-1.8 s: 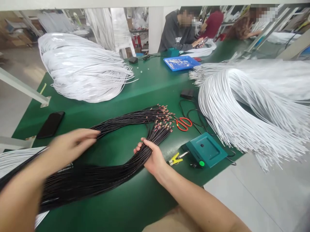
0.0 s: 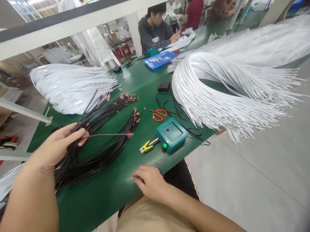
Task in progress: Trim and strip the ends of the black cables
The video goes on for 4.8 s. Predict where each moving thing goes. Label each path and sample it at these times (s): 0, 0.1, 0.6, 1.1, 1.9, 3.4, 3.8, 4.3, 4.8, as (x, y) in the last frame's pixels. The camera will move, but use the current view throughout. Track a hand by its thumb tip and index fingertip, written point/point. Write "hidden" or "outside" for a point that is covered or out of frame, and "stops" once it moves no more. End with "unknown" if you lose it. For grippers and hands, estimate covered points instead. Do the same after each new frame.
red-handled scissors: (159, 115) (159, 115) (159, 115) (159, 115) (159, 115) (156, 115) (143, 115) (136, 144) (135, 144)
small bunch of black cables: (77, 135) (75, 130) (120, 160) (123, 158) (124, 167) stops
left hand: (88, 128)/(87, 132) (84, 128)/(87, 125) (130, 159)/(124, 162) (132, 150)/(131, 151) (125, 144)/(124, 137) (120, 144)/(120, 137) stops
right hand: (137, 179)/(133, 178) (137, 178)/(132, 178) (131, 171)/(126, 163) (132, 172)/(128, 172) (133, 161)/(133, 148) (157, 114)/(160, 113) (142, 118)/(145, 115) (131, 146)/(137, 142) (132, 143)/(137, 142)

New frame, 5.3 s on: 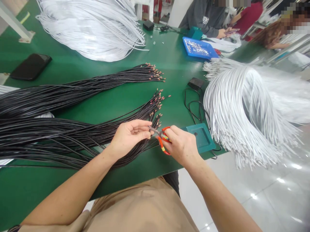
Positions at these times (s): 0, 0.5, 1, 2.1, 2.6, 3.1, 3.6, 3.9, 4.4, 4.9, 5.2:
red-handled scissors: (163, 138) (173, 135) (165, 139) (168, 135) (179, 111) (173, 112) (171, 111) (167, 120) (165, 123) (165, 139) (163, 140)
left hand: (152, 134)/(152, 124) (151, 132)/(152, 121) (152, 134)/(151, 123) (151, 130)/(146, 116) (150, 129)/(146, 119) (150, 128)/(150, 124) (150, 128)/(151, 125) (150, 129)/(152, 126) (150, 130)/(152, 127) stops
right hand: (162, 134)/(168, 139) (161, 132)/(176, 139) (157, 137)/(167, 141) (161, 132)/(169, 134) (177, 111)/(182, 112) (175, 113)/(177, 113) (170, 113)/(173, 116) (156, 118)/(161, 125) (155, 120)/(158, 127) (156, 139)/(169, 141) (161, 137)/(169, 141)

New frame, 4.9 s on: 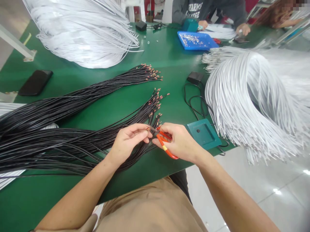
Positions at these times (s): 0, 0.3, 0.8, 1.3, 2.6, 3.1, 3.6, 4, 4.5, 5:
red-handled scissors: (164, 140) (163, 140) (163, 140) (167, 136) (183, 112) (183, 112) (183, 112) (183, 112) (179, 114) (175, 111)
single black cable: (146, 131) (146, 131) (146, 131) (146, 131) (113, 82) hidden hidden hidden hidden hidden
left hand: (147, 133)/(150, 130) (148, 133)/(150, 130) (148, 133)/(150, 131) (147, 132)/(150, 128) (114, 85)/(100, 71) (146, 158)/(144, 139) (138, 152)/(142, 143) (147, 147)/(145, 138) (163, 120)/(159, 121) (160, 116)/(158, 116)
right hand: (154, 140)/(168, 141) (160, 138)/(169, 141) (159, 137)/(170, 141) (158, 129)/(170, 135) (147, 162)/(150, 164) (150, 162)/(151, 164) (150, 162)/(152, 165) (149, 163)/(151, 165) (189, 109)/(186, 111) (182, 109)/(181, 106)

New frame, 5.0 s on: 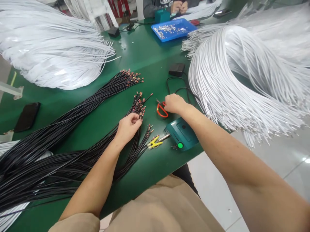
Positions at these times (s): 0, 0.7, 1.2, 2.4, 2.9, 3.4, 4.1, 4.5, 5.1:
red-handled scissors: (162, 109) (158, 133) (151, 132) (152, 132) (151, 133) (154, 133) (155, 133) (154, 134) (152, 134)
single black cable: (138, 120) (119, 130) (118, 130) (117, 134) (117, 133) (118, 133) (119, 134) (120, 134) (120, 131)
left hand: (141, 121)/(140, 120) (126, 129)/(124, 124) (124, 132)/(126, 121) (123, 137)/(126, 126) (123, 137)/(126, 125) (123, 137)/(126, 124) (123, 137)/(128, 126) (125, 137)/(129, 126) (123, 135)/(127, 122)
right hand: (165, 107)/(165, 103) (138, 136)/(154, 135) (135, 137)/(148, 130) (141, 133)/(151, 132) (136, 138)/(149, 132) (142, 134)/(151, 132) (144, 133)/(152, 131) (143, 134)/(153, 134) (133, 137)/(149, 135)

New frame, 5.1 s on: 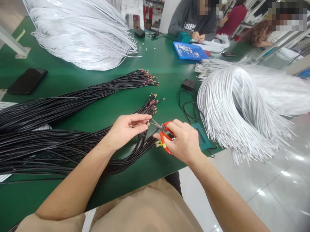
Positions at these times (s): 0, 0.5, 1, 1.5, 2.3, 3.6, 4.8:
red-handled scissors: (165, 134) (167, 130) (170, 123) (162, 130) (161, 129) (175, 115) (177, 118)
single black cable: (144, 123) (146, 122) (145, 122) (145, 123) (145, 123) (133, 117) hidden
left hand: (149, 127)/(151, 117) (149, 125)/(150, 114) (148, 121)/(145, 122) (148, 122)/(152, 114) (147, 123)/(150, 115) (136, 112)/(134, 104) (147, 120)/(149, 119)
right hand: (155, 132)/(168, 133) (160, 126)/(171, 132) (160, 121)/(174, 128) (158, 128)/(164, 128) (159, 127)/(164, 127) (173, 117)/(179, 114) (140, 171)/(144, 174)

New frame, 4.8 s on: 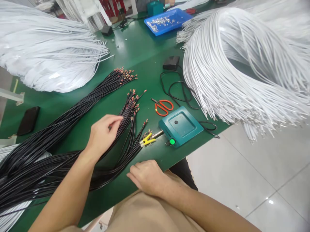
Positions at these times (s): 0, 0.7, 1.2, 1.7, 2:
red-handled scissors: (163, 107) (163, 107) (159, 108) (146, 100) (137, 113)
few black cables: hidden (125, 102) (81, 93) (90, 116) (113, 119)
left hand: (120, 122)/(125, 120) (128, 102)/(127, 103) (86, 95)/(81, 90) (95, 120)/(90, 115) (120, 117)/(120, 118)
right hand: (129, 175)/(136, 176) (132, 167)/(142, 169) (160, 106)/(159, 104) (142, 104)/(146, 97) (116, 112)/(131, 116)

